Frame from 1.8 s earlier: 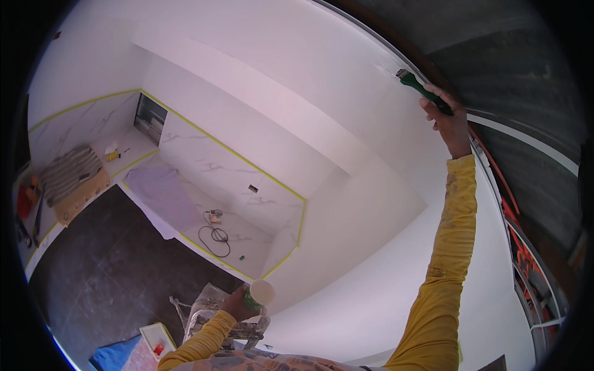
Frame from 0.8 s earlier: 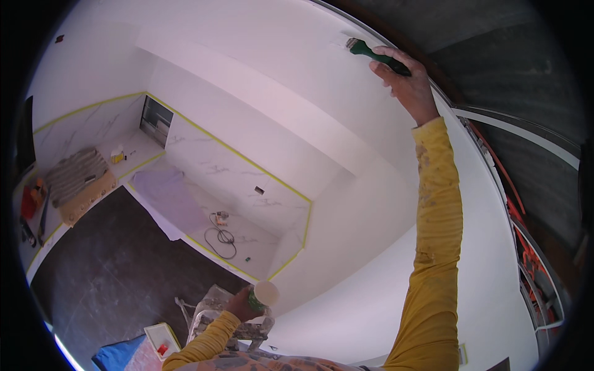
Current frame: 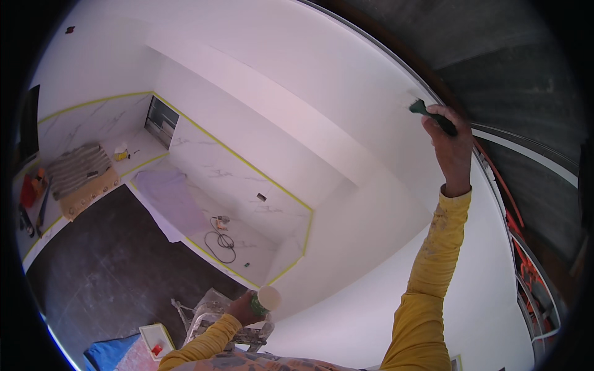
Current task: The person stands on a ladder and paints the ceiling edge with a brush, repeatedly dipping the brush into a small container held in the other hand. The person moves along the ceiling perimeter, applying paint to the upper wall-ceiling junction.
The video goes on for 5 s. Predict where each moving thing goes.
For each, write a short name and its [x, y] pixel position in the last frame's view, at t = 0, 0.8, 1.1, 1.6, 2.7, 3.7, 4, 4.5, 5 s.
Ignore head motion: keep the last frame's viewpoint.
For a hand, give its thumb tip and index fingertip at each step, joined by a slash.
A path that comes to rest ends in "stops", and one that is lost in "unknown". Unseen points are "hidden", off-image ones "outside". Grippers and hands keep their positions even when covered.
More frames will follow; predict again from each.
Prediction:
green-handled paintbrush: [428, 112] [398, 87] [417, 96] [435, 111] [276, 291] [330, 253] [365, 91] [298, 18] [324, 23]
right hand: [421, 118]/[424, 105] [402, 98]/[403, 89] [424, 109]/[424, 102] [442, 122]/[441, 115] [276, 293]/[275, 291] [347, 266]/[341, 258] [418, 130]/[394, 113] [306, 31]/[304, 20] [325, 24]/[328, 18]

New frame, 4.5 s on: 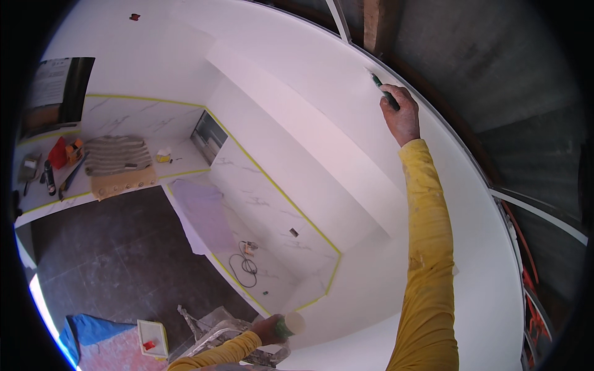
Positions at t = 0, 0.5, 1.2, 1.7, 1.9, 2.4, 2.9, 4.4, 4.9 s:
green-handled paintbrush: [381, 85] [399, 92] [397, 88] [415, 102] [430, 115] [372, 87] [376, 86] [415, 111] [381, 89]
right hand: [385, 100]/[385, 88] [400, 94]/[402, 89] [401, 91]/[401, 88] [422, 102]/[420, 100] [437, 113]/[435, 113] [377, 105]/[372, 93] [374, 100]/[375, 89] [412, 126]/[412, 117] [376, 96]/[382, 89]

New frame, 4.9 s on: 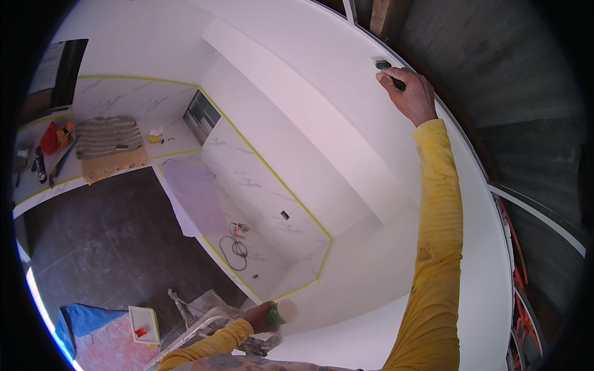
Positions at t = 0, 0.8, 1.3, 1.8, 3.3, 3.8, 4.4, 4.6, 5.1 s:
green-handled paintbrush: [388, 71] [446, 125] [358, 43] [358, 42] [368, 45] [389, 59] [409, 68] [365, 43] [350, 35]
right hand: [382, 78]/[388, 71] [444, 128]/[444, 117] [355, 54]/[361, 43] [357, 50]/[361, 40] [366, 50]/[371, 44] [388, 64]/[392, 58] [415, 73]/[410, 66] [367, 56]/[363, 49] [351, 39]/[354, 32]

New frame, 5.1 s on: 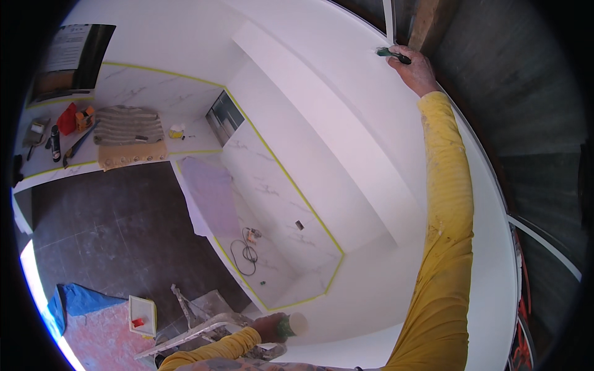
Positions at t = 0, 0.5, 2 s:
green-handled paintbrush: [391, 54] [454, 115] [415, 73]
right hand: [392, 58]/[394, 51] [449, 108]/[449, 102] [414, 77]/[418, 74]

